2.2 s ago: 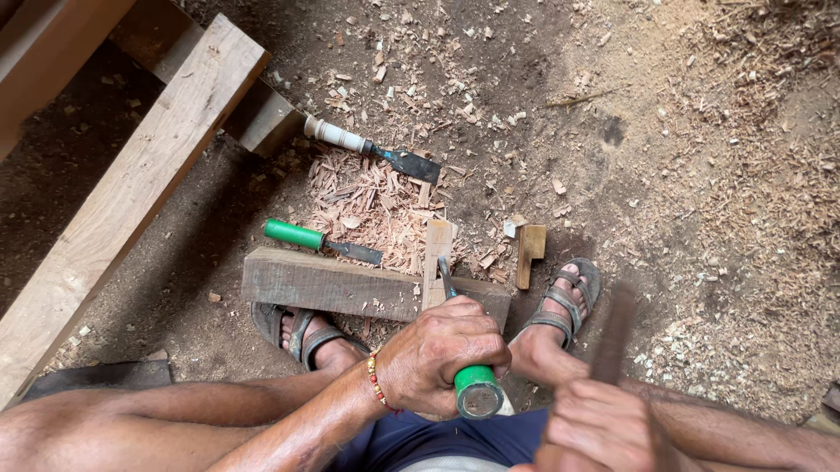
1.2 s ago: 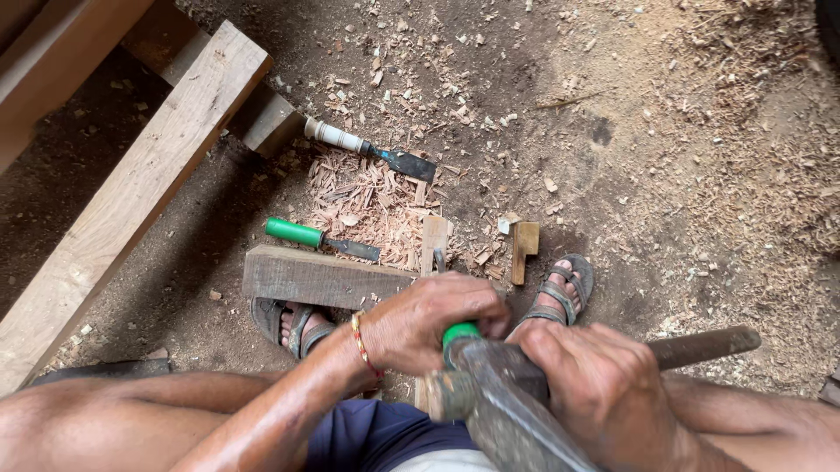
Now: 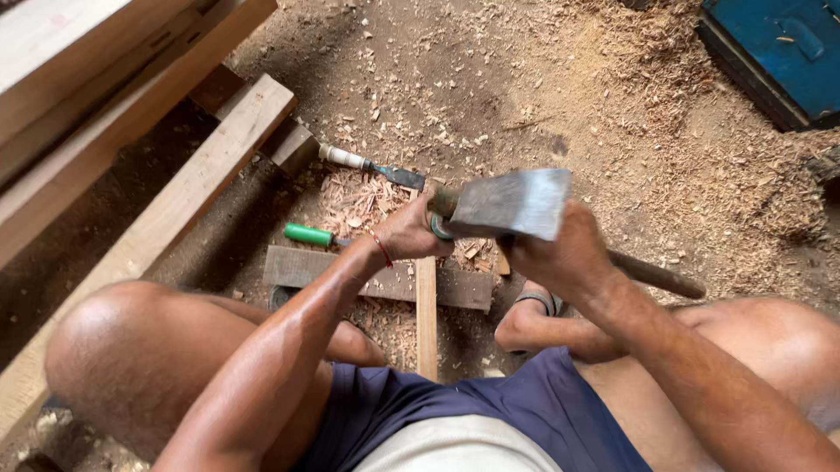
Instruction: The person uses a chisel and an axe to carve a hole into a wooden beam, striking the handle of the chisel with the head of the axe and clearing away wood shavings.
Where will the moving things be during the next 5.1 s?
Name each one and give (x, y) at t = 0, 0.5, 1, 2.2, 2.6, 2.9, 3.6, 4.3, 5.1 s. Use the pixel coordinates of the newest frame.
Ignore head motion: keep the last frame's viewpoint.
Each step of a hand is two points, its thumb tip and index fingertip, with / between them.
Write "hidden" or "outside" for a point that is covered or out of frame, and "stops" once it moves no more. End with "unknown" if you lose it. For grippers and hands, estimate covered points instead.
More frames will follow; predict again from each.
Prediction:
green-handled chisel with narrow blade: (440, 227) (432, 228) (441, 225) (426, 209) (420, 162) (392, 163) (401, 221) (416, 252) (390, 234)
axe with wooden handle: (545, 233) (532, 231) (530, 220) (511, 250) (545, 253) (522, 293) (457, 327) (451, 341) (454, 341)
left hand: (453, 247)/(462, 222) (456, 240)/(457, 227) (456, 240)/(461, 234) (438, 242)/(452, 215) (453, 174)/(449, 159) (427, 177)/(413, 157) (420, 244)/(414, 228) (434, 287)/(425, 270) (404, 261)/(396, 244)
right hand: (481, 228)/(486, 209) (480, 226)/(481, 210) (491, 217)/(488, 202) (486, 254)/(489, 242) (490, 251)/(497, 258) (461, 288)/(471, 291) (427, 351)/(449, 335) (436, 364)/(448, 346) (433, 370)/(444, 346)

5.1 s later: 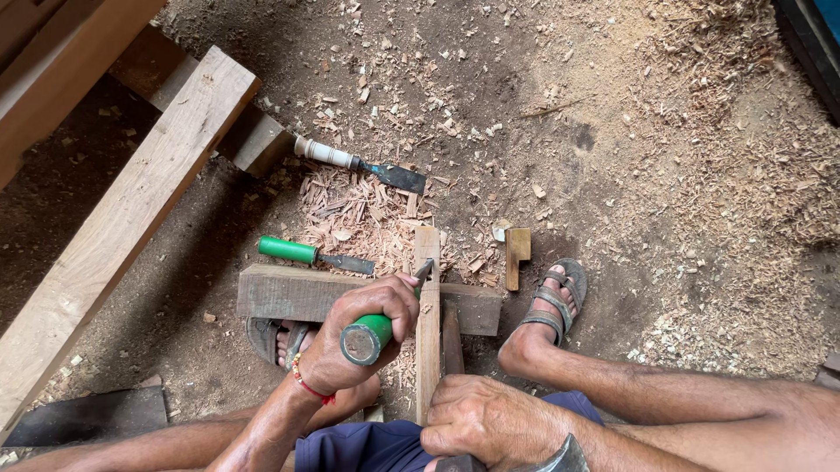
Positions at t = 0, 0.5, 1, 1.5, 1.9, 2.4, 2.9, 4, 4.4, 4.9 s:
green-handled chisel with narrow blade: (387, 317) (377, 299) (374, 280) (379, 279) (405, 278) hidden hidden (499, 275) (481, 275) (479, 273)
axe with wooden handle: (466, 439) (469, 439) (505, 405) (547, 305) (555, 305) (553, 334) (551, 338) (790, 406) (740, 425) (746, 441)
left hand: (405, 347)/(395, 339) (399, 330)/(385, 319) (399, 310)/(379, 293) (425, 284)/(421, 250) (439, 291)/(440, 273) (455, 287)/(456, 273) (476, 297)/(471, 270) (537, 320)/(548, 262) (509, 320)/(524, 268) (505, 318)/(526, 254)
right hand: outside/(454, 447) outside/(460, 447) (439, 401)/(443, 378) (489, 290)/(468, 236) (505, 285)/(486, 233) (498, 305)/(499, 302) (516, 309)/(511, 278) (696, 334)/(757, 340) (661, 355)/(724, 363) (650, 366)/(707, 371)

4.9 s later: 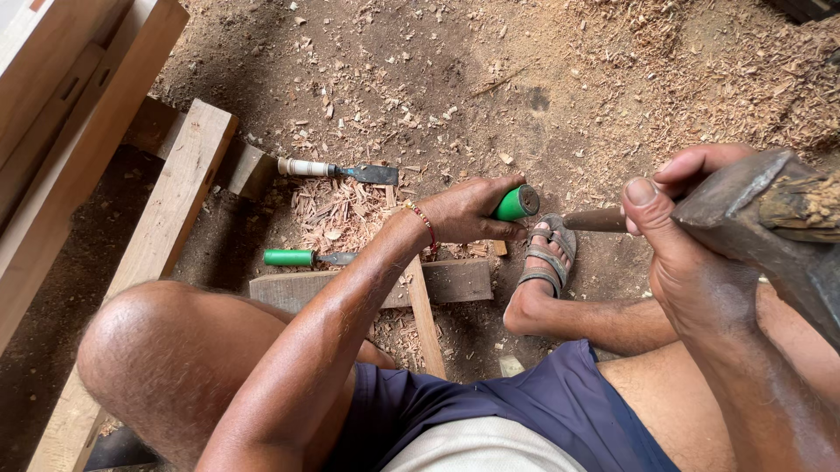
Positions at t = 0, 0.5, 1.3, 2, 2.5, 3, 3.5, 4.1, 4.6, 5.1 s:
green-handled chisel with narrow blade: (493, 211) (495, 205) (494, 197) (494, 194) (493, 200) (492, 202) (487, 204) (492, 198) (486, 211) (478, 213)
axe with wooden handle: (722, 216) (659, 199) (618, 190) (631, 171) (626, 171) (613, 172) (607, 181) (628, 179) (629, 213) (578, 203)
left hand: (525, 239)/(529, 187) (523, 231)/(529, 190) (520, 223)/(530, 180) (525, 219)/(533, 171) (517, 224)/(531, 172) (516, 224)/(525, 184) (508, 225)/(517, 185) (517, 222)/(518, 193) (505, 235)/(504, 209) (498, 243)/(501, 216)
right hand: (632, 192)/(675, 178) (578, 184)/(595, 169) (560, 204)/(573, 178) (583, 181)/(592, 171) (573, 188)/(586, 168) (563, 192)/(573, 175) (560, 199)/(570, 183) (578, 177)/(589, 168) (552, 189)/(563, 176) (524, 196)/(533, 178)

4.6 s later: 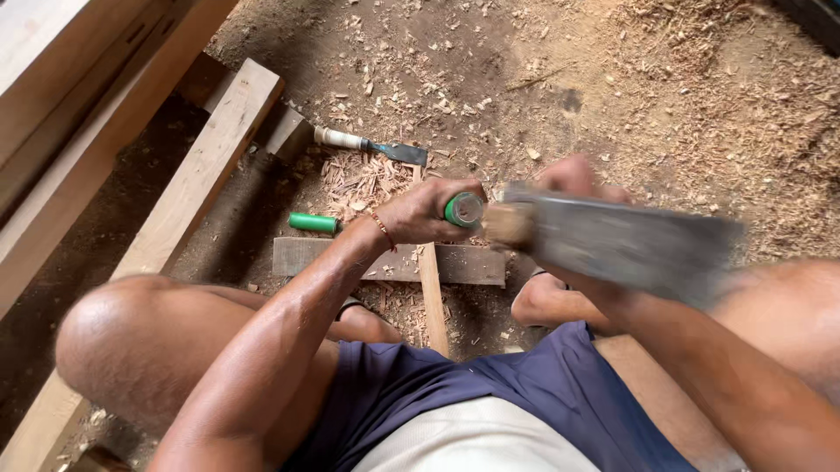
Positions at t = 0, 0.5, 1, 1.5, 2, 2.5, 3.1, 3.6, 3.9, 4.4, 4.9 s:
green-handled chisel with narrow blade: (457, 211) (449, 212) (442, 213) (435, 193) (412, 176) (411, 178) (444, 192) (441, 194) (434, 171) (389, 159) (386, 163)
axe with wooden handle: (584, 236) (537, 218) (542, 206) (586, 185) (587, 147) (578, 157) (547, 227) (531, 214) (553, 209) (648, 167) (619, 161)
left hand: (471, 239)/(475, 212) (464, 245)/(473, 218) (454, 231)/(462, 204) (461, 217)/(466, 191) (440, 201)/(431, 182) (432, 203)/(429, 186) (459, 215)/(479, 194) (459, 232)/(465, 206) (476, 185)/(462, 175) (422, 169)/(403, 149) (418, 173)/(404, 151)
right hand: (513, 200)/(523, 188) (486, 202)/(495, 186) (485, 185)/(503, 162) (476, 163)/(506, 128) (522, 175)/(538, 151) (508, 174)/(530, 138) (496, 209)/(507, 184) (489, 194)/(498, 174) (496, 179)/(513, 157) (564, 171)/(579, 181) (555, 175)/(578, 164)

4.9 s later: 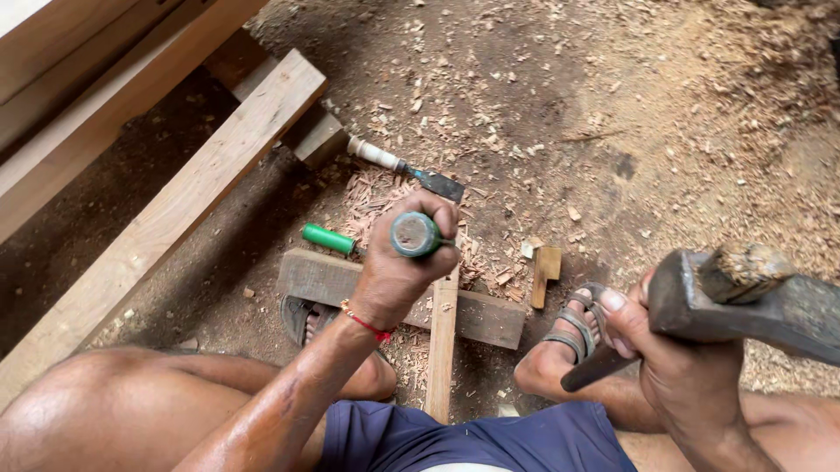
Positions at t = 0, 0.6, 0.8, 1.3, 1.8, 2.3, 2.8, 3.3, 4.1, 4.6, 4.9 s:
green-handled chisel with narrow blade: (423, 239) (421, 242) (422, 246) (424, 249) (438, 261) (465, 315) (457, 290) (450, 281) (465, 271) (433, 257) (407, 245)
axe with wooden handle: (696, 315) (672, 309) (676, 315) (671, 304) (674, 299) (611, 391) (582, 351) (566, 347) (575, 334) (578, 320) (661, 322)
left hand: (457, 256)/(447, 233) (452, 262)/(446, 240) (453, 267)/(446, 242) (450, 267)/(440, 244) (462, 282)/(461, 266) (509, 338)/(494, 320) (505, 317)/(501, 289) (511, 314)/(508, 289) (494, 289)/(487, 281) (494, 288)/(493, 262) (434, 208)/(418, 199)
right hand: (613, 301)/(643, 298) (583, 304)/(604, 313) (583, 311)/(600, 317) (574, 317)/(603, 327) (581, 319)/(601, 304) (538, 344)/(554, 320) (520, 316)/(541, 307) (524, 324)/(523, 305) (509, 309)/(522, 288) (526, 298)/(526, 278) (568, 281)/(603, 267)

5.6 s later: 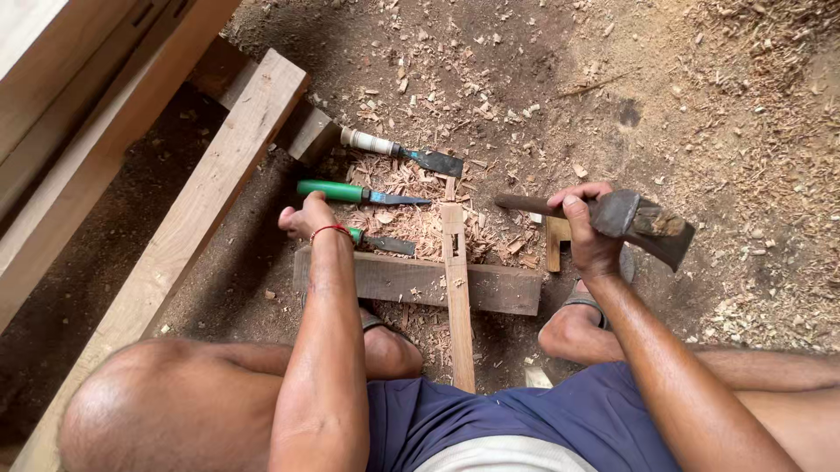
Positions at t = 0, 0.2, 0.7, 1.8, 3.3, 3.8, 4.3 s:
axe with wooden handle: (604, 215) (607, 209) (598, 213) (589, 206) stops
green-handled chisel with flat dark blade: (362, 239) (362, 239) (357, 231) (501, 219) (506, 238) stops
left hand: (320, 195)/(292, 210) (321, 207)/(281, 211) (332, 214)/(290, 212) (519, 244)/(547, 202) (504, 266)/(542, 223) (505, 266)/(540, 228) (506, 269)/(533, 241)
right hand: (568, 196)/(571, 196) (571, 189)/(575, 190) (556, 194)/(560, 193) (547, 200)/(550, 195) stops

